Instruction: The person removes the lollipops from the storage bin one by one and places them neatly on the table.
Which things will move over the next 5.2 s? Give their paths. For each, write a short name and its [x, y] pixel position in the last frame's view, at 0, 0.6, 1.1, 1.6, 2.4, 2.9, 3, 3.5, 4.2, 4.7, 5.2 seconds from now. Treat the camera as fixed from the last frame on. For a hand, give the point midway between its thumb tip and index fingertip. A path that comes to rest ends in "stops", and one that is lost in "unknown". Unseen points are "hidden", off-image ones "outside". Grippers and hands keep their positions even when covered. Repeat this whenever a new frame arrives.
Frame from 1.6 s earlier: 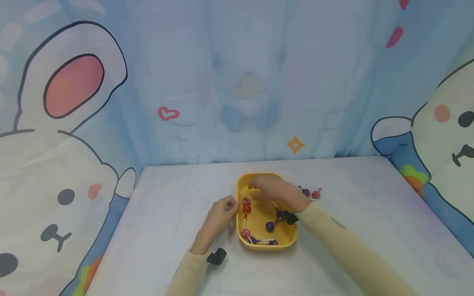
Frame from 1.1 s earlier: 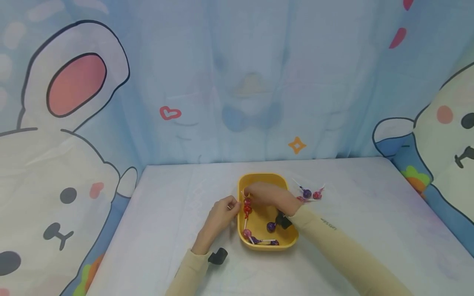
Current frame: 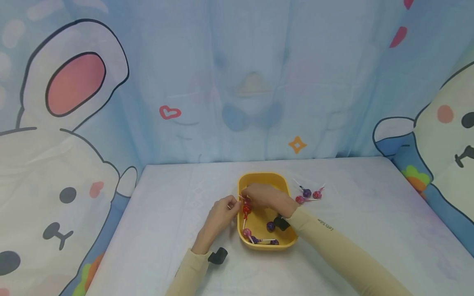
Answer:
pink lollipop: [247, 201] [253, 195] [259, 191] [267, 188] [279, 182] [289, 179] [292, 178] [302, 179] [308, 180] stops
right hand: [258, 201] [264, 198] [271, 194] [279, 191] [292, 187] [301, 183] [303, 183] [312, 183] [317, 185] stops

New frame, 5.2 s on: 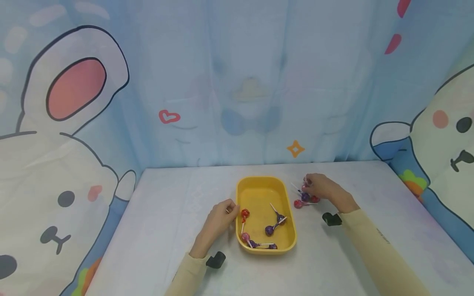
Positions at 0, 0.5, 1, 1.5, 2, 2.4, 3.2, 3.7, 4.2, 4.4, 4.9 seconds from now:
right hand: [314, 187] [309, 179] [301, 176] [291, 176] [281, 179] [270, 189] [257, 211] [258, 212] [258, 212] [258, 213] [262, 209]

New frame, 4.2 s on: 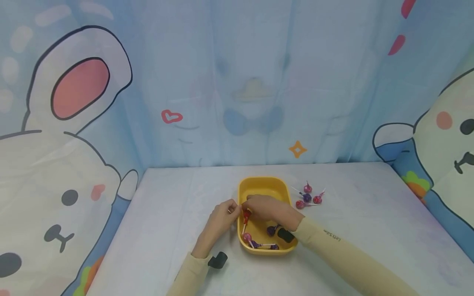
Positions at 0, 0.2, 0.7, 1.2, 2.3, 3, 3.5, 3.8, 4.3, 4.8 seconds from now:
red lollipop: [247, 215] [247, 215] [250, 211] [255, 209] [270, 204] [287, 199] [299, 199] [307, 198] [318, 201] [325, 205]
right hand: [259, 213] [260, 214] [264, 210] [267, 208] [282, 205] [299, 200] [310, 200] [317, 199] [329, 202] [336, 205]

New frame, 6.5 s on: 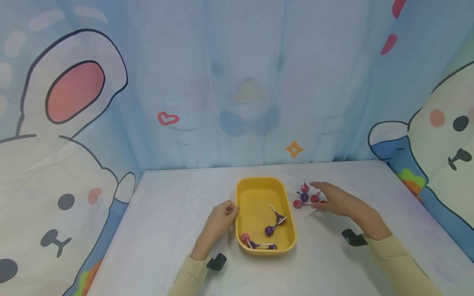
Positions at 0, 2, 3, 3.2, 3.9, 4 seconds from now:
purple lollipop: [269, 231] [269, 231] [268, 229] [267, 225] [271, 213] [274, 212]
right hand: [319, 194] [279, 227] [280, 230] [279, 227] [284, 216] [286, 214]

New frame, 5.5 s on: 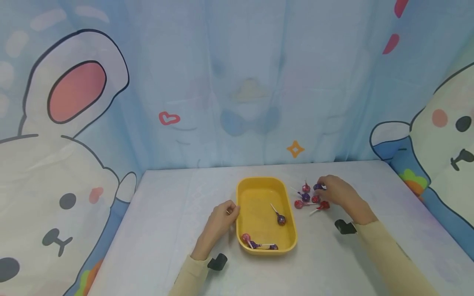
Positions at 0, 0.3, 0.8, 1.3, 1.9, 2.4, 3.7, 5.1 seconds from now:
dark purple lollipop: [281, 220] [281, 220] [281, 220] [281, 220] [281, 220] [281, 220] hidden [270, 216]
right hand: [327, 189] [326, 190] [326, 191] [325, 185] [319, 180] [308, 181] [290, 213] [284, 213]

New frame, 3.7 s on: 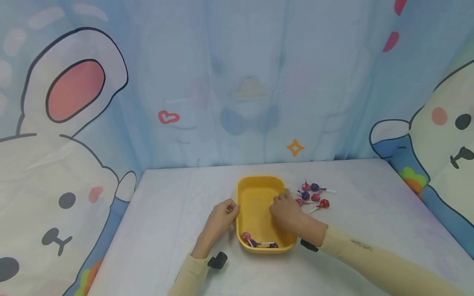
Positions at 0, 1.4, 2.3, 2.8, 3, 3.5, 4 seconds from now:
dark purple lollipop: hidden [270, 214] [283, 197] [298, 191] [306, 189] [324, 189] [334, 196]
right hand: [290, 212] [283, 212] [294, 198] [308, 194] [315, 192] [332, 191] [342, 197]

